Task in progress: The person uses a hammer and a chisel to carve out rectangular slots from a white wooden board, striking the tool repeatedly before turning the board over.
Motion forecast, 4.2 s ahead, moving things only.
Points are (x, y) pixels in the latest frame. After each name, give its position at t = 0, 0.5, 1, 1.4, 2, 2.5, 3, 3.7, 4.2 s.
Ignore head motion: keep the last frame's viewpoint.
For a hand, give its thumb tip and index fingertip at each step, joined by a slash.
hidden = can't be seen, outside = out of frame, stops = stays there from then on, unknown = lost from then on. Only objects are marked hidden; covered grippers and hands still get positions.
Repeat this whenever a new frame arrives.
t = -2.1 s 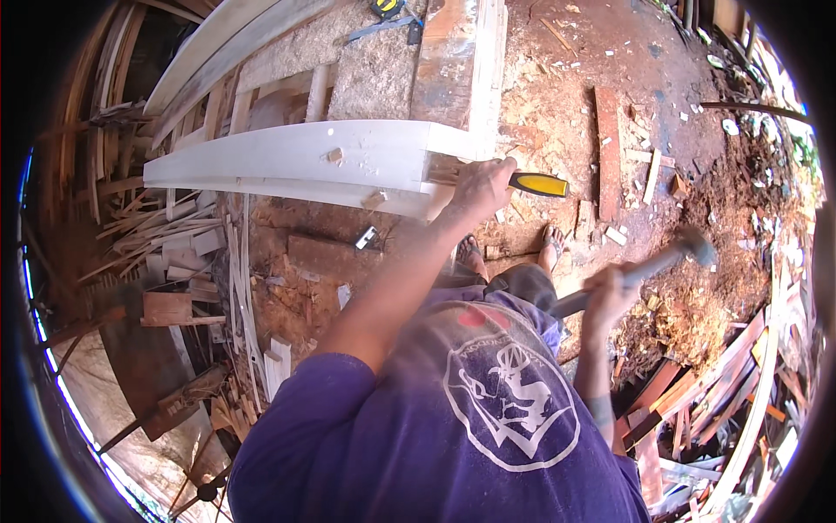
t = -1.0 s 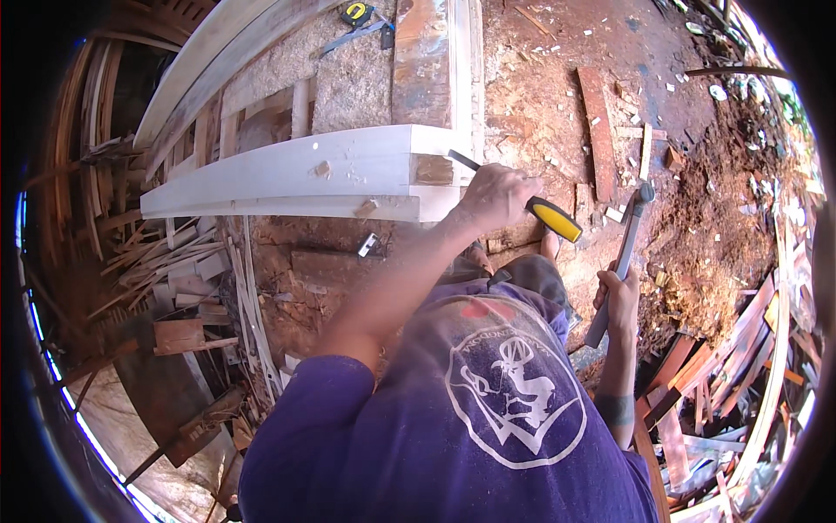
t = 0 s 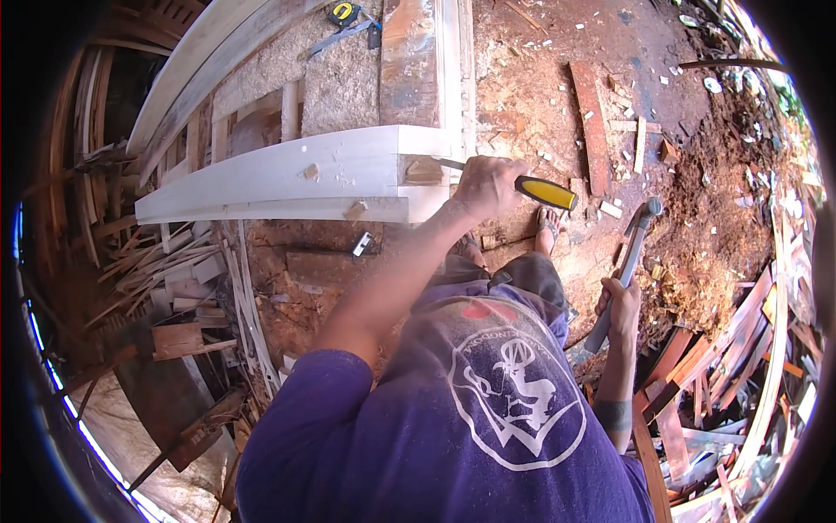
yellow-handled chisel: (512, 182) (513, 174) (509, 166) (511, 163) (504, 164) (507, 164) (506, 167) (496, 165) (497, 166)
claw hammer: (630, 268) (645, 262) (583, 237) (576, 233) (678, 259) (686, 274) (627, 267) (669, 262) (668, 273)
left hand: (519, 186)/(524, 175) (517, 178)/(522, 166) (518, 170)/(519, 161) (519, 165)/(519, 159) (508, 167)/(511, 159) (506, 166)/(508, 162) (506, 167)/(508, 162) (496, 167)/(497, 161) (497, 164)/(498, 162)
right hand: (607, 279)/(610, 281) (624, 270)/(625, 273) (576, 263)/(577, 261) (583, 254)/(584, 247) (643, 255)/(642, 260) (654, 255)/(648, 259) (614, 256)/(612, 256) (623, 259)/(624, 260) (635, 257)/(632, 261)

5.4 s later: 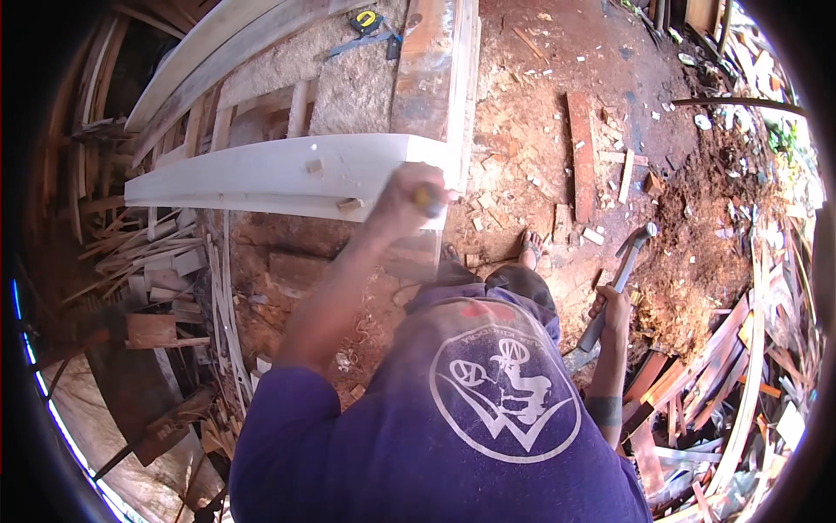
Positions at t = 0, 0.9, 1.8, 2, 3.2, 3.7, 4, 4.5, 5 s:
yellow-handled chisel: (426, 196) (377, 170) (388, 170) (383, 167) (412, 207) (379, 195) (374, 181) (387, 147) (386, 147)
claw hammer: (620, 282) (632, 269) (576, 184) (511, 126) (568, 153) (607, 151) (595, 154) (505, 47) (519, 12)
left hand: (454, 200)/(451, 197) (403, 163)/(395, 169) (422, 159)/(409, 172) (419, 156)/(405, 166) (432, 179)/(426, 190) (407, 169)/(403, 183) (396, 159)/(393, 170) (409, 132)/(403, 147) (412, 138)/(405, 148)
right hand: (601, 287)/(603, 289) (616, 273)/(618, 278) (586, 219)/(594, 216) (560, 183)/(568, 168) (579, 194)/(580, 184) (603, 186)/(605, 180) (592, 191)/(595, 185) (559, 139)/(566, 127) (489, 94)/(502, 74)

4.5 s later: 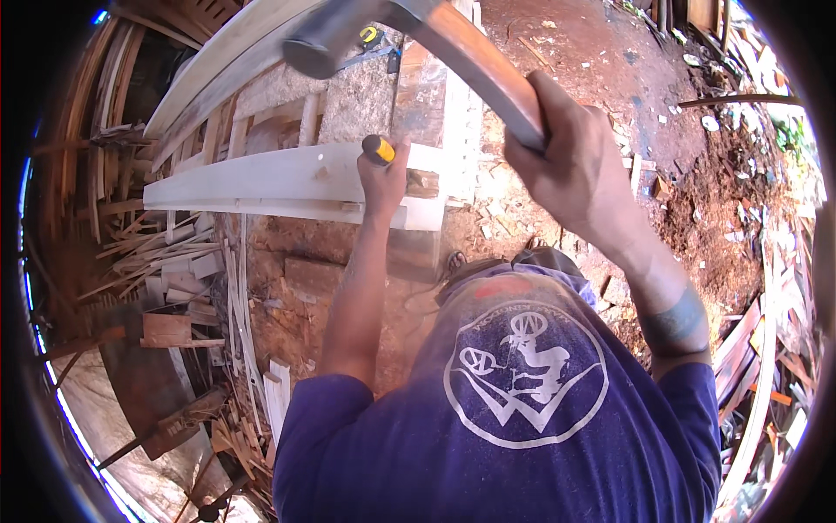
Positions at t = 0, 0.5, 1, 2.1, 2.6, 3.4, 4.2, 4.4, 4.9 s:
yellow-handled chisel: (384, 154) (384, 154) (388, 216) (382, 165) (381, 178) (380, 209) (387, 177) (393, 201) (382, 160)
claw hammer: (464, 59) (469, 26) (572, 153) (430, 140) (495, 63) (526, 121) (464, 141) (546, 140) (492, 26)
left hand: (404, 140)/(399, 154) (407, 146)/(402, 155) (410, 183)/(406, 195) (405, 155)/(401, 164) (402, 159)/(395, 174) (404, 182)/(400, 194) (412, 171)/(404, 182) (416, 178)/(406, 190) (402, 150)/(395, 163)
right hand: (519, 138)/(526, 126) (448, 102)/(459, 83) (575, 183)/(578, 175) (487, 174)/(486, 156) (540, 127)/(550, 115) (539, 159)/(546, 153) (514, 188)/(513, 177) (561, 179)/(565, 173) (540, 111)/(547, 100)

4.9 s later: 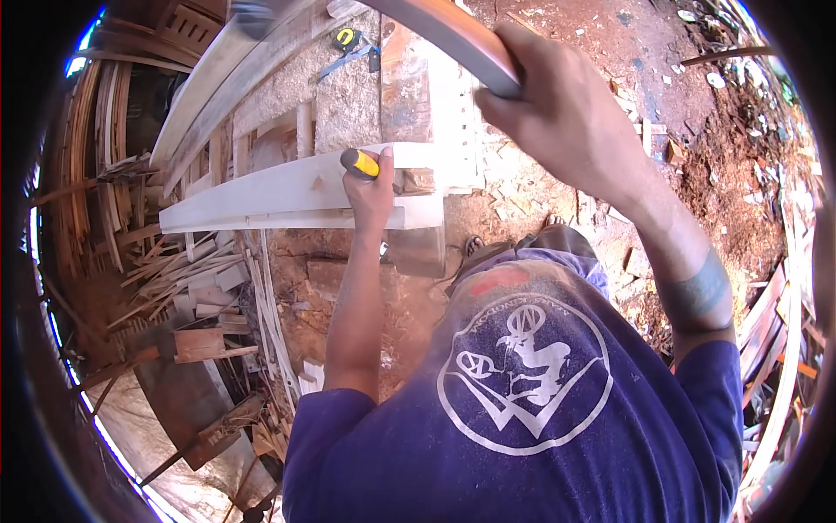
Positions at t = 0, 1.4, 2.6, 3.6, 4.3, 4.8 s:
yellow-handled chisel: (368, 166) (366, 168) (324, 198) (402, 179) (395, 170) (372, 85)
claw hammer: (425, 20) (624, 181) (609, 212) (645, 223) (654, 180) (513, 52)
left hand: (387, 153)/(382, 167) (387, 154)/(384, 169) (320, 175)/(324, 192) (380, 161)/(383, 179) (382, 150)/(386, 167) (364, 77)/(362, 81)
right hand: (496, 100)/(504, 85) (610, 202)/(615, 207) (592, 230)/(601, 235) (630, 239)/(634, 242) (643, 199)/(648, 203) (525, 71)/(532, 66)

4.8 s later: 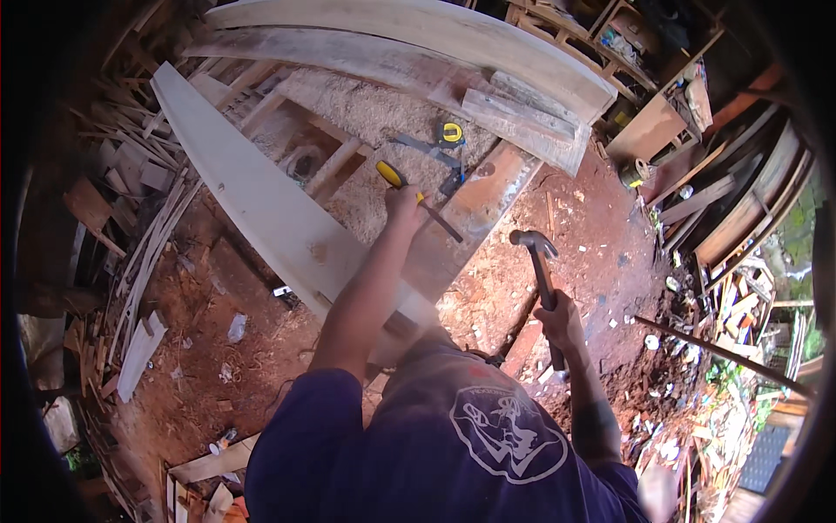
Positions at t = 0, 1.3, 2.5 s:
yellow-handled chisel: (418, 200) (428, 178) (428, 178)
claw hammer: (545, 290) (486, 181) (486, 181)
white slotted wooden board: (272, 209) (286, 255) (318, 207)
left hand: (418, 185)/(413, 185) (295, 258)/(270, 277) (386, 209)/(355, 192)
right hand: (538, 308)/(544, 306) (359, 275)/(348, 250) (578, 233)/(577, 224)

